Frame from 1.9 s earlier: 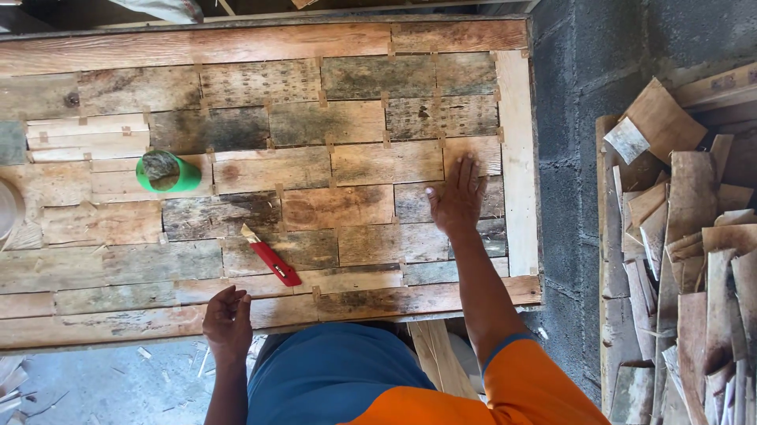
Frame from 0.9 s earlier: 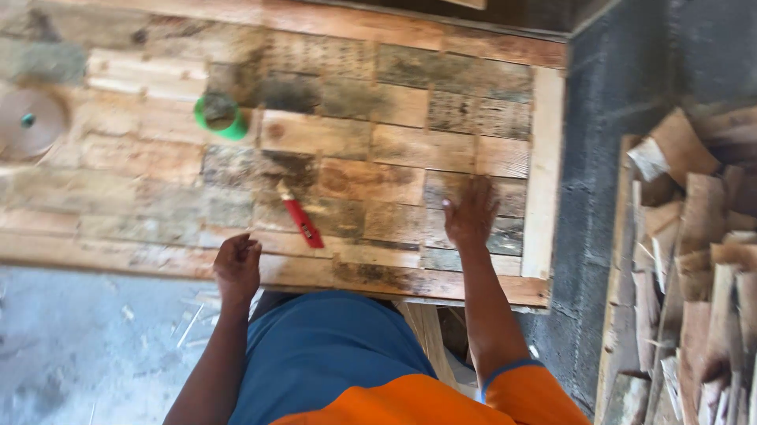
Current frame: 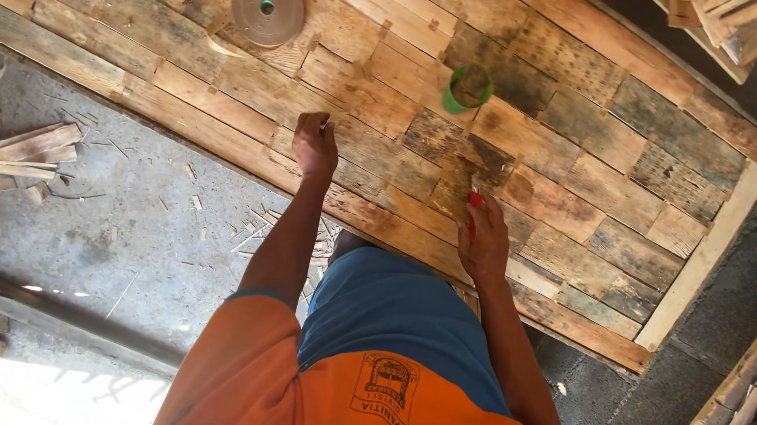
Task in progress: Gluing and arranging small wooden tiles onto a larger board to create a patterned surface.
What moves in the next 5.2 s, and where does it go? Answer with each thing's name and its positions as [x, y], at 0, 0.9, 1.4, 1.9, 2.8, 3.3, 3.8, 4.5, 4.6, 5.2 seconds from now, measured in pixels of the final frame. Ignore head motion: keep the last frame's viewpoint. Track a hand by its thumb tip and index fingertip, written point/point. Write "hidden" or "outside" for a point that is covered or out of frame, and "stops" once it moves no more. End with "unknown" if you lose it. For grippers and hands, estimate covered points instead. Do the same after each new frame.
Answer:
small strip of brown paper tape: hidden hidden [371, 127] [416, 125] [474, 106] [475, 91] [475, 98] [480, 99] [480, 102] [476, 91]
left hand: [326, 120]/[326, 116] [335, 110]/[335, 108] [355, 110]/[358, 115] [407, 120]/[406, 108] [465, 100]/[468, 91] [469, 84]/[464, 59] [474, 94]/[465, 76] [475, 91]/[464, 77] [472, 91]/[462, 79] [465, 91]/[467, 65]
right hand: [462, 224]/[470, 206] [420, 190]/[427, 171] [381, 140]/[385, 135] [415, 136]/[424, 122] [478, 109]/[488, 102] [478, 96]/[497, 92] [477, 101]/[496, 99] [477, 105]/[497, 103] [480, 108]/[500, 104] [485, 99]/[509, 83]

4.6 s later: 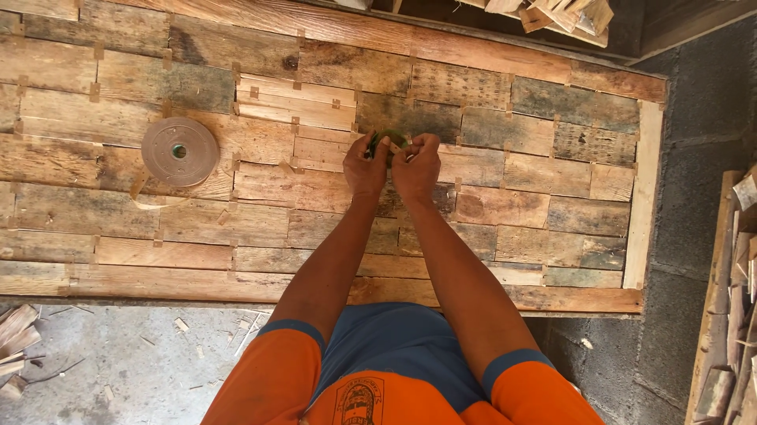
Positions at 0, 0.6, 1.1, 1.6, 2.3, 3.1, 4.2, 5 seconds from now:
small strip of brown paper tape: [399, 145] [392, 141] [377, 138] [377, 135] [387, 153] [490, 217] [559, 194] [557, 191]
left hand: [388, 140]/[376, 131] [383, 144]/[375, 124] [377, 142]/[364, 127] [378, 140]/[366, 127] [382, 156]/[367, 146] [469, 234]/[456, 215] [467, 274]/[456, 262] [471, 275]/[458, 264]
right hand: [401, 149]/[416, 141] [403, 143]/[416, 125] [386, 139]/[400, 130] [386, 135]/[395, 133] [410, 145]/[416, 138] [491, 219]/[490, 219] [560, 191]/[561, 189] [557, 188]/[560, 186]

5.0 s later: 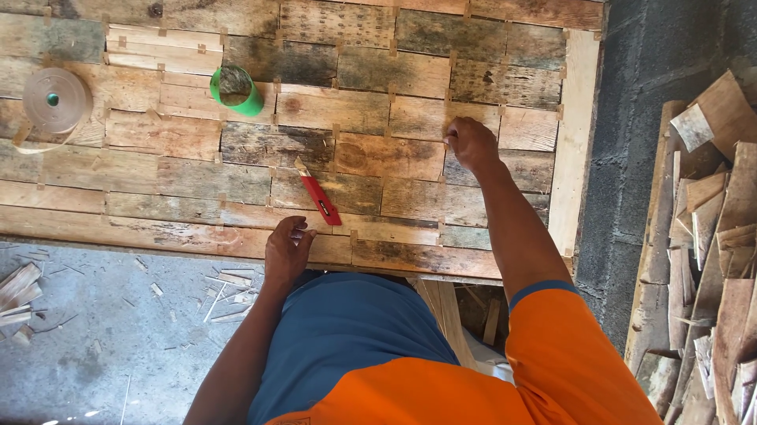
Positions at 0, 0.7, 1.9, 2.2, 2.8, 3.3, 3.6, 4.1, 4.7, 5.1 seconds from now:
left hand: [314, 232]/[304, 220] [316, 233]/[306, 222] [298, 235]/[287, 229] [274, 225]/[264, 224] [163, 149]/[161, 146] [164, 127]/[165, 123] [169, 132]/[177, 139] [175, 142]/[172, 133] [181, 130]/[185, 134] [178, 136]/[173, 127]
right hand: [446, 139]/[452, 137] [448, 146]/[453, 144] [477, 88]/[465, 97] [493, 77]/[475, 84] [358, 198]/[359, 196] [324, 205]/[326, 202] [304, 198]/[306, 193] [255, 195]/[257, 186] [247, 200]/[248, 191] [248, 201]/[250, 193]

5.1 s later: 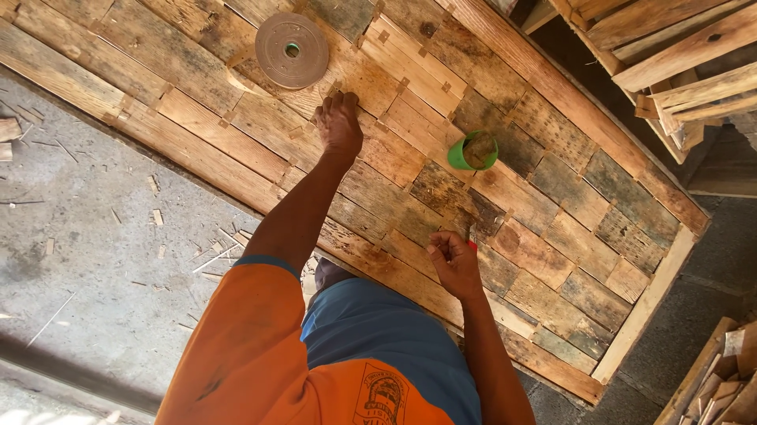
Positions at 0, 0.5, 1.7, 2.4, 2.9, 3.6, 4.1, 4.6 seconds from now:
small strip of brown paper tape: hidden [437, 193] [464, 182] [460, 174] [471, 161] [471, 152] [467, 161] [471, 163]
left hand: [349, 115]/[352, 106] [431, 198]/[433, 182] [458, 174]/[457, 175] [461, 168]/[463, 154] [470, 153]/[477, 138] [473, 153]/[461, 124] [468, 142]/[461, 137] [472, 155]/[460, 141]
right hand: [429, 248]/[431, 239] [439, 222]/[446, 192] [471, 187]/[470, 184] [466, 181]/[464, 176] [470, 163]/[474, 161] [477, 156]/[491, 154] [475, 167]/[489, 164] [472, 164]/[488, 164]

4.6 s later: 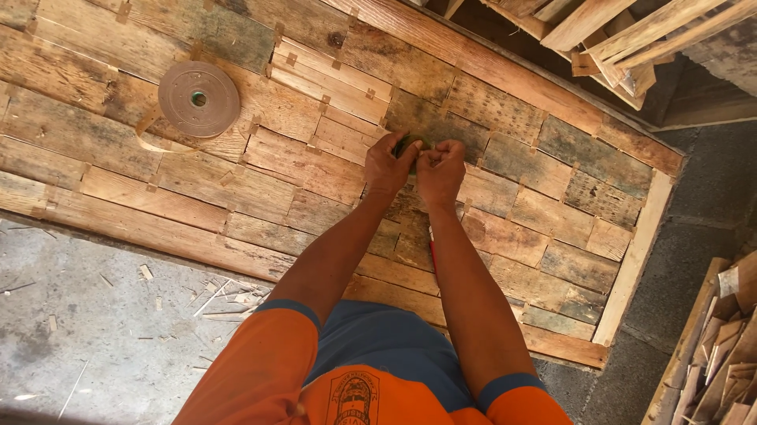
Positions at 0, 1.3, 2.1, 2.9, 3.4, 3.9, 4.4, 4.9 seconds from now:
small strip of brown paper tape: [421, 150] [404, 144] [410, 147] [421, 173] [494, 235] [583, 265] [570, 249] [566, 247]
left hand: [419, 143]/[405, 131] [405, 146]/[389, 129] [403, 149]/[391, 131] [416, 173]/[403, 158] [430, 234]/[417, 216] [419, 282]/[413, 271] [429, 294]/[424, 284] [435, 297]/[430, 285]
right hand: [423, 151]/[438, 147] [414, 143]/[421, 138] [424, 136]/[418, 140] [431, 169]/[430, 166] [490, 231]/[489, 231] [590, 263]/[591, 263] [572, 248]/[574, 246] [565, 247]/[572, 246]

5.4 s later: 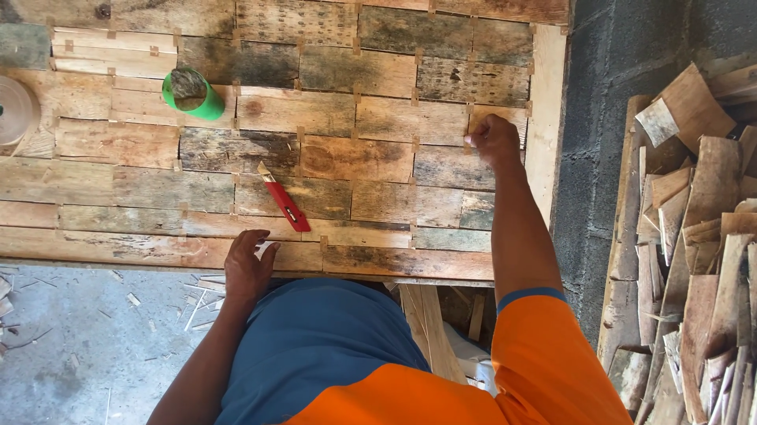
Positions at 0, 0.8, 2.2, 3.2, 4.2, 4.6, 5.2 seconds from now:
small strip of brown paper tape: hidden hidden hidden hidden [104, 166] [104, 153] [142, 141]
left hand: [276, 245]/[267, 235] [276, 246]/[268, 236] [193, 224]/[188, 226] [80, 185]/[74, 183] [96, 166]/[74, 140] [86, 156]/[50, 125] [129, 138]/[131, 138]
right hand: [467, 139]/[479, 137] [464, 152]/[480, 137] [430, 202]/[440, 179] [217, 196]/[212, 179] [129, 171]/[132, 162] [126, 149]/[134, 149] [150, 137]/[154, 130]

